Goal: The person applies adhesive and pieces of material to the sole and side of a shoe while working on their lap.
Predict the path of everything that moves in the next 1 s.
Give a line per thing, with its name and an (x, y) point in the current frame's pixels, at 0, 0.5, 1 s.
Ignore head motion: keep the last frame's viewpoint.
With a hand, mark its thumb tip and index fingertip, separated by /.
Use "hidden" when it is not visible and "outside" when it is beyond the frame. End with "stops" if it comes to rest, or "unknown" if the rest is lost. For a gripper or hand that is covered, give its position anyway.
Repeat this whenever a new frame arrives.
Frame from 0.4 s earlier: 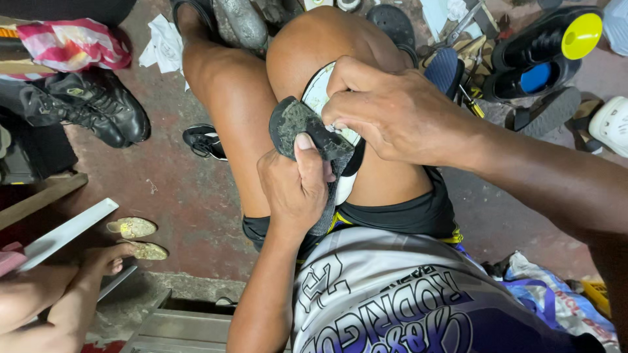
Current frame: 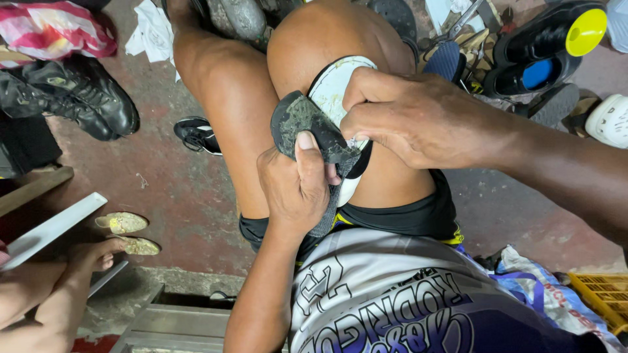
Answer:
small white cloth wad: (354, 141) (371, 177) (327, 117)
left hand: (305, 131)/(328, 166) (302, 131)/(326, 168) (317, 142)/(335, 167)
right hand: (371, 131)/(352, 133) (388, 163)/(377, 167) (344, 120)/(333, 108)

